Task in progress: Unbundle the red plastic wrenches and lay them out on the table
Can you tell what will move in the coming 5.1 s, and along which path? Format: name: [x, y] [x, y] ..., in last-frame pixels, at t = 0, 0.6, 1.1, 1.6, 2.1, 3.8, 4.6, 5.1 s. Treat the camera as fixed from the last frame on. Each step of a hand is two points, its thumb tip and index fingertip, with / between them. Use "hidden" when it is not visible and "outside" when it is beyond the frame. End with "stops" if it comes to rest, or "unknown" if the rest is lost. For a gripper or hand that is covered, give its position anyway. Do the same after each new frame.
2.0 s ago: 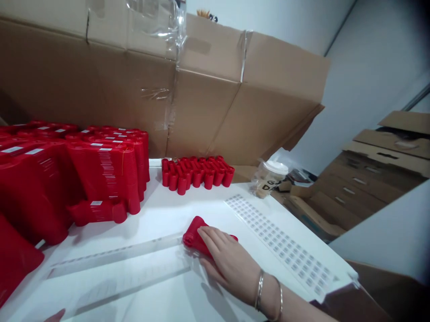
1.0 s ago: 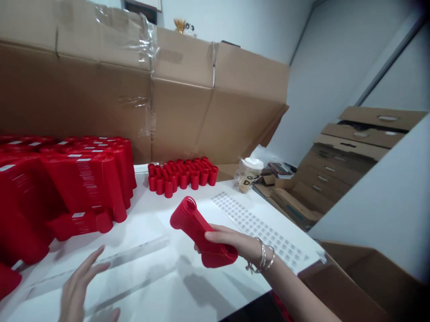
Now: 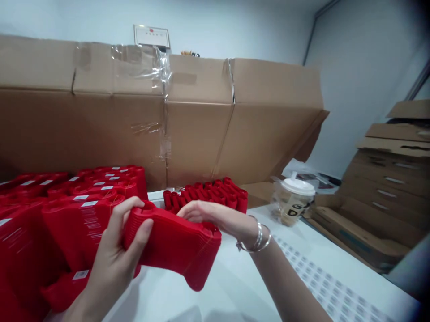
stack of red plastic wrenches: [171, 243] [166, 253] [167, 257] [167, 239] [165, 238] [112, 215] [192, 259] [185, 273]
thin rubber band: [200, 250] [174, 251] [178, 253] [202, 218] [203, 228] hidden hidden hidden
left hand: [148, 217]/[140, 205] [126, 202]/[126, 197] [135, 205]/[136, 201] [143, 207]/[138, 199] [146, 207]/[140, 201] [82, 202]/[74, 192] [181, 245]/[177, 230] [173, 276]/[170, 247]
right hand: [194, 206]/[182, 226] [201, 239]/[192, 233] [200, 238]/[202, 239] [232, 199]/[247, 205] [221, 201]/[228, 204] [211, 226]/[214, 224] [207, 271]/[199, 244] [207, 293]/[200, 240]

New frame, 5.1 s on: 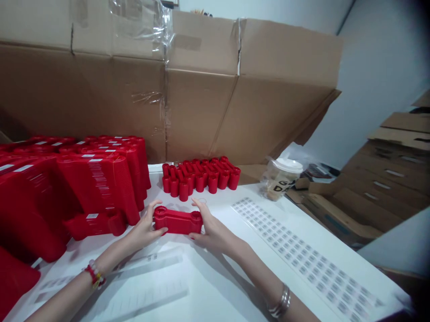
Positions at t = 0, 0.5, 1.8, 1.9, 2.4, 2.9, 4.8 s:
single red plastic wrench: hidden hidden hidden hidden [180, 213] [182, 213] [153, 170]
left hand: [168, 224]/[167, 205] [167, 227]/[167, 210] [166, 214]/[164, 202] [166, 215]/[164, 202] [164, 212]/[165, 205] [151, 199]/[157, 200] [153, 229]/[169, 218]
right hand: [194, 236]/[192, 199] [193, 228]/[193, 205] [195, 216]/[196, 206] [195, 216]/[196, 207] [199, 214]/[201, 206] [207, 204]/[204, 208] [164, 185]/[163, 184]

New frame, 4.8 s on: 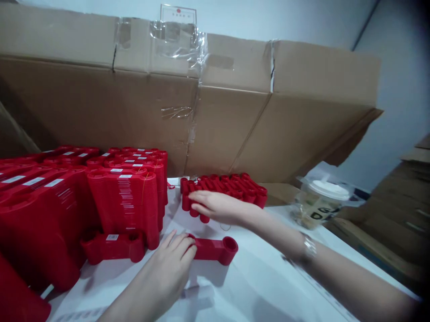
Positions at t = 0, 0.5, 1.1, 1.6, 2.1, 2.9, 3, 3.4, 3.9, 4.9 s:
stack of red plastic wrenches: [208, 250] [213, 253] [207, 252] [205, 255] [214, 262] [209, 261] [209, 262] [211, 266] [226, 293] [222, 284]
thin stack of red wrenches: hidden hidden hidden [206, 242] [212, 240] [222, 237] stops
thin stack of red wrenches: hidden hidden hidden hidden hidden hidden hidden [211, 255] [213, 254] [221, 250]
left hand: [180, 264]/[198, 250] [184, 257]/[197, 248] [189, 252]/[193, 233] [193, 252]/[189, 234] [195, 267]/[199, 255] [197, 268]/[193, 250] [197, 268]/[193, 253] [199, 266]/[191, 242] [207, 299]/[209, 287] [206, 288]/[204, 269]
right hand: [192, 209]/[189, 206] [230, 259]/[220, 238] [216, 253]/[220, 255] [216, 248]/[217, 248] unknown

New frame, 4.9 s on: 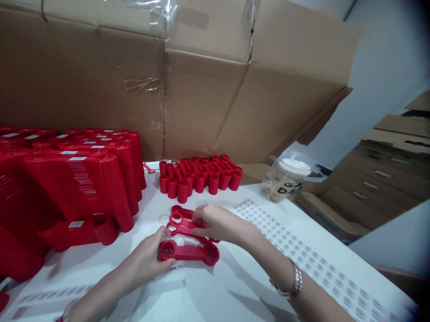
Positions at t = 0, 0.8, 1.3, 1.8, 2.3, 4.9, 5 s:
stack of red plastic wrenches: [189, 253] [185, 250] [182, 248] [181, 244] [186, 245] stops
single red plastic wrench: [149, 169] [149, 169] [149, 169] [149, 169] [149, 169] hidden [147, 159]
thin stack of red wrenches: hidden hidden hidden hidden [215, 252] [219, 285] [219, 285]
left hand: [174, 258]/[174, 243] [172, 256]/[176, 245] [170, 252]/[176, 233] [170, 250]/[174, 236] [173, 246]/[170, 228] unknown
right hand: [197, 234]/[202, 236] [189, 254]/[196, 248] [191, 249]/[194, 252] [190, 246]/[192, 251] [224, 251]/[227, 258] unknown

